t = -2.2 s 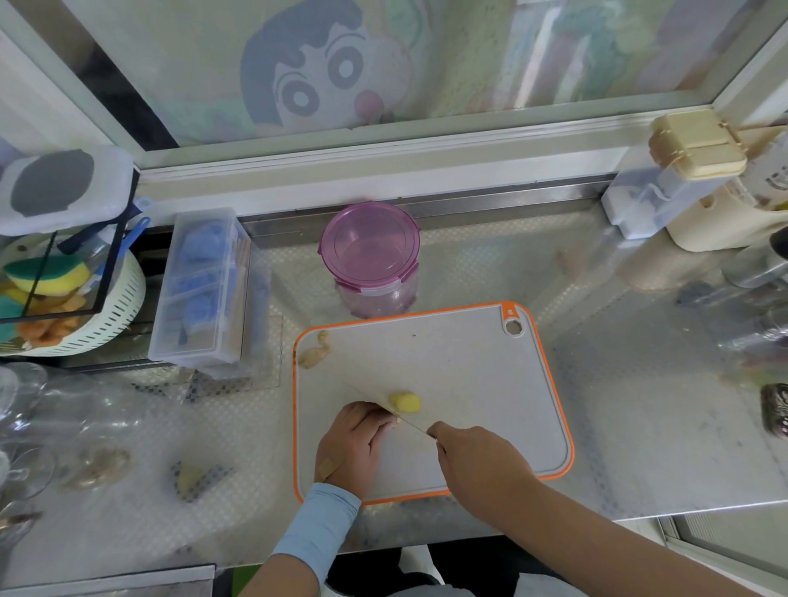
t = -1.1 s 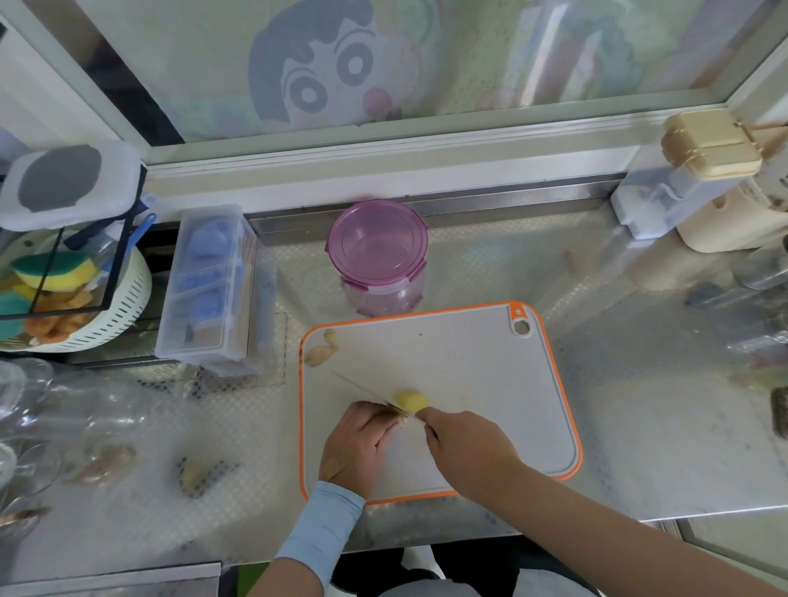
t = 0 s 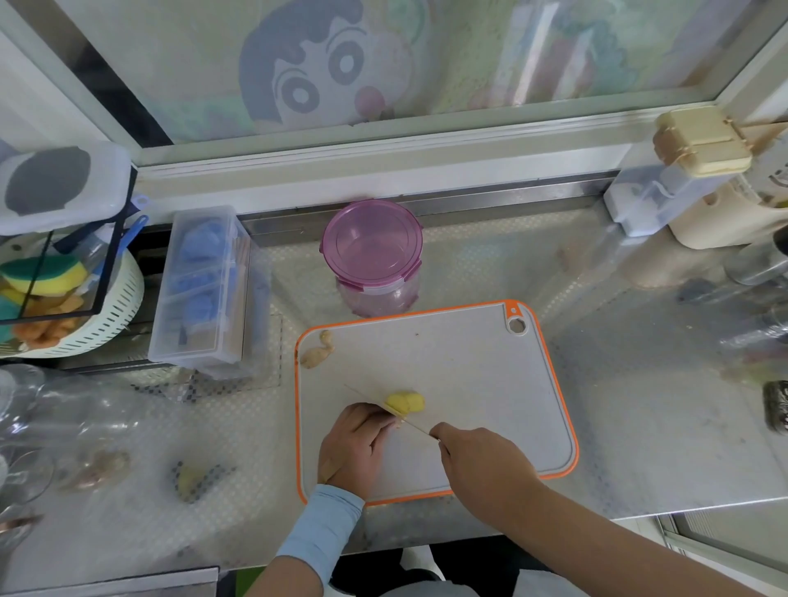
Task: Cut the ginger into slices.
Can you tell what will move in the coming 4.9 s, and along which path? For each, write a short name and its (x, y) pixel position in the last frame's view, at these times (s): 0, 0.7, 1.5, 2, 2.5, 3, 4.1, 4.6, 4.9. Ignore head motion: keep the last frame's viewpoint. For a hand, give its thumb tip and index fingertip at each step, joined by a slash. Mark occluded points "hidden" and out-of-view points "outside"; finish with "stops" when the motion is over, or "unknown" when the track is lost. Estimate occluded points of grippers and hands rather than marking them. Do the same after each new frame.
kitchen knife with black handle: (399, 417) (384, 404) (390, 396) (397, 393) (390, 415) (392, 417) (390, 412) (385, 408) (384, 401)
peeled yellow ginger: (400, 405) (401, 403) (399, 421) (399, 418) (397, 405) (397, 404) (397, 404) (399, 404) (403, 400)
right hand: (452, 441)/(439, 436) (424, 416)/(416, 412) (424, 408)/(417, 421) (428, 408)/(438, 427) (434, 438)/(415, 418) (442, 439)/(420, 416) (441, 432)/(419, 425) (432, 426)/(416, 415) (425, 413)/(420, 409)

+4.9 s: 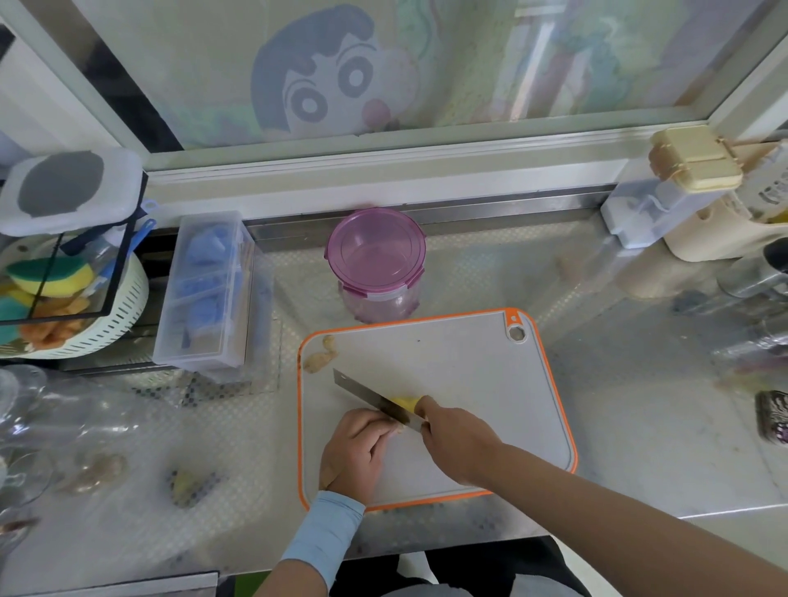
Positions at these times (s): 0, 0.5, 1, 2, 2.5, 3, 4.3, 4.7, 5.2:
kitchen knife with black handle: (387, 406) (384, 405) (383, 404) (406, 379) (378, 421) (389, 423) (389, 418) (385, 414) (382, 409)
right hand: (427, 419)/(422, 414) (424, 416)/(400, 398) (422, 418)/(405, 403) (434, 409)/(440, 422) (425, 438)/(402, 414) (455, 464)/(419, 426) (447, 447)/(422, 430) (439, 440)/(428, 441) (428, 432)/(421, 425)

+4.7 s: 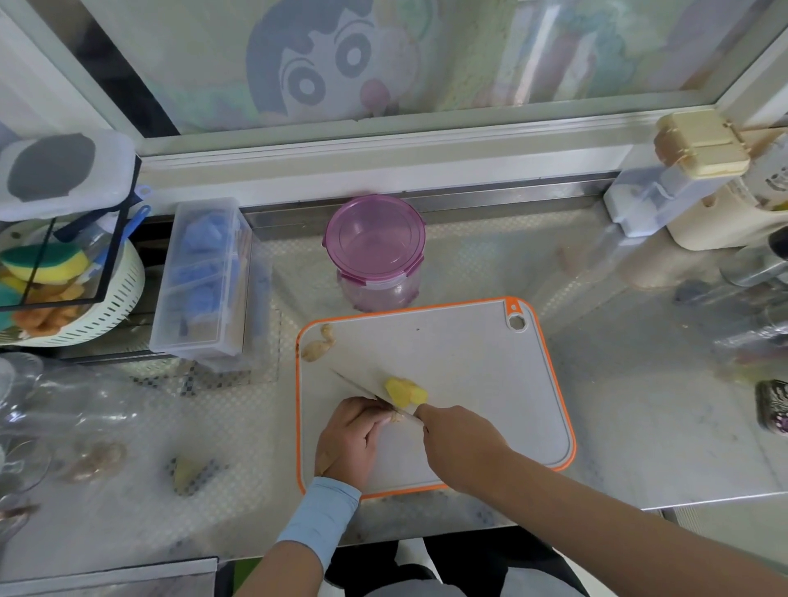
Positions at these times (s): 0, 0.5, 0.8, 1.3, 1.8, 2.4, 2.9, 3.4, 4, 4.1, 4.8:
peeled yellow ginger: (401, 395) (400, 393) (399, 391) (399, 415) (396, 400) (395, 400) (395, 399) (395, 398) (397, 394) (396, 393) (396, 387)
right hand: (437, 428)/(427, 430) (426, 420)/(420, 413) (426, 426)/(408, 399) (411, 400)/(418, 416) (431, 437)/(407, 402) (451, 453)/(417, 417) (458, 446)/(428, 424) (455, 445)/(425, 424) (429, 423)/(416, 411) (422, 421)/(416, 409) (416, 404)/(401, 405)

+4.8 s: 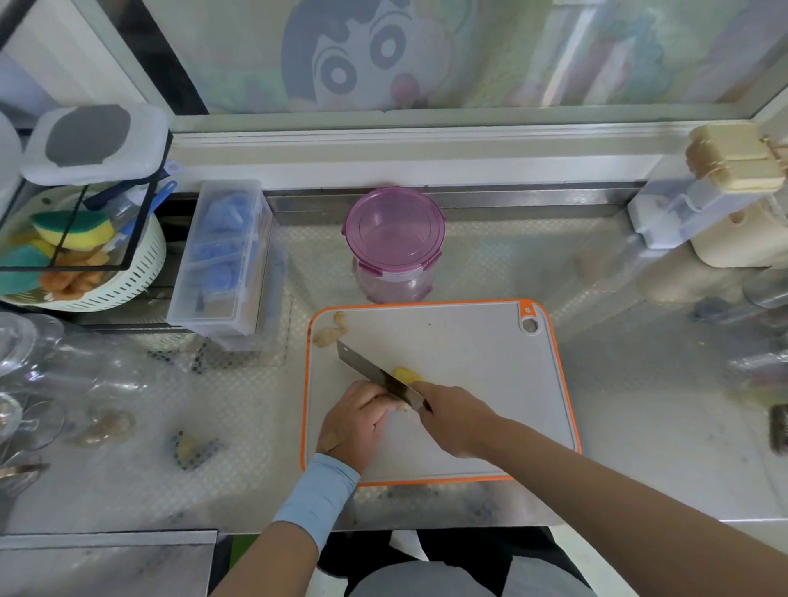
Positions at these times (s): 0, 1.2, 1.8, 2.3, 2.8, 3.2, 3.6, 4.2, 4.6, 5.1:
kitchen knife with black handle: (387, 380) (396, 400) (388, 396) (387, 390) (387, 386) (389, 383) (383, 385) (391, 400) stops
right hand: (424, 397)/(409, 397) (471, 438)/(425, 401) (457, 424)/(423, 403) (451, 417)/(429, 409) (433, 405)/(425, 405) (431, 398)/(407, 390) (436, 400)/(406, 388) (458, 445)/(418, 402) (458, 441)/(421, 401) (455, 436)/(419, 404)

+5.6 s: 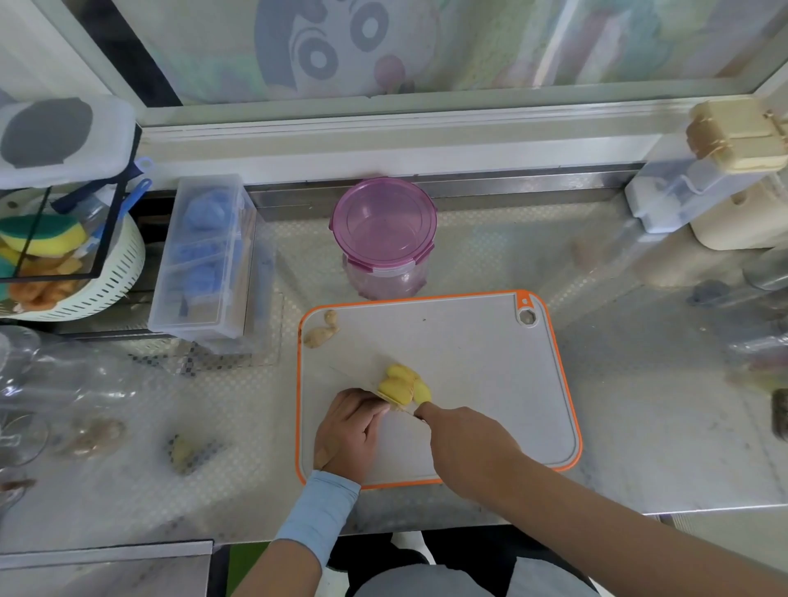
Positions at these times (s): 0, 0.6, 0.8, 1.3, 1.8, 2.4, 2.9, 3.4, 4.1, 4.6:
kitchen knife with black handle: (388, 401) (385, 399) (384, 396) (380, 389) (386, 385) (388, 379) (372, 392) (381, 403) stops
right hand: (454, 436)/(423, 412) (450, 434)/(423, 415) (452, 431)/(423, 413) (431, 420)/(419, 403) (424, 402)/(401, 383) (433, 403)/(414, 404) (429, 420)/(398, 399) (444, 446)/(407, 405) (445, 447)/(415, 413) (444, 438)/(415, 416)

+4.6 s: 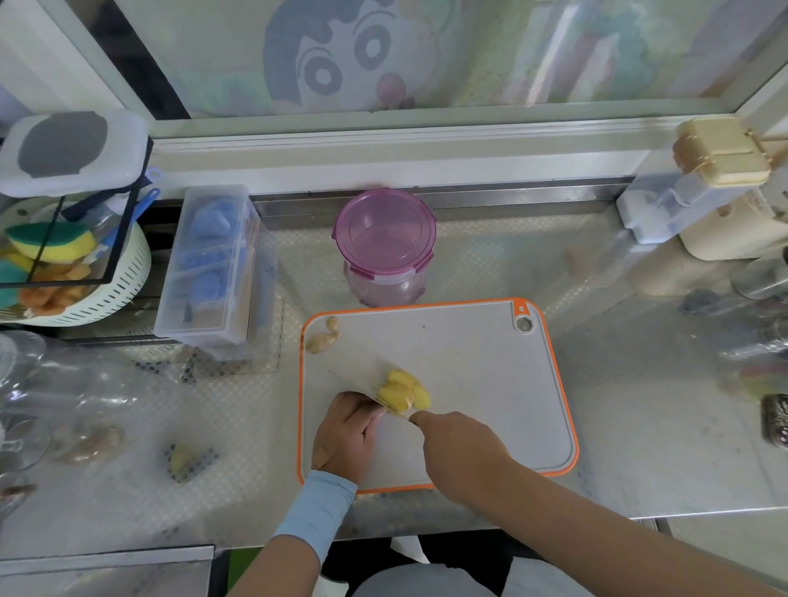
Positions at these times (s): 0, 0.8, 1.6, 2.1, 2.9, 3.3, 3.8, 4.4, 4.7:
kitchen knife with black handle: (384, 406) (380, 400) (381, 388) (386, 386) (380, 406) (385, 407) (386, 408) (382, 401) (380, 400)
right hand: (444, 441)/(416, 420) (439, 434)/(419, 423) (418, 409)/(418, 400) (421, 403)/(416, 413) (441, 444)/(407, 407) (447, 442)/(413, 411) (452, 445)/(417, 417) (450, 443)/(429, 431) (443, 438)/(429, 431)

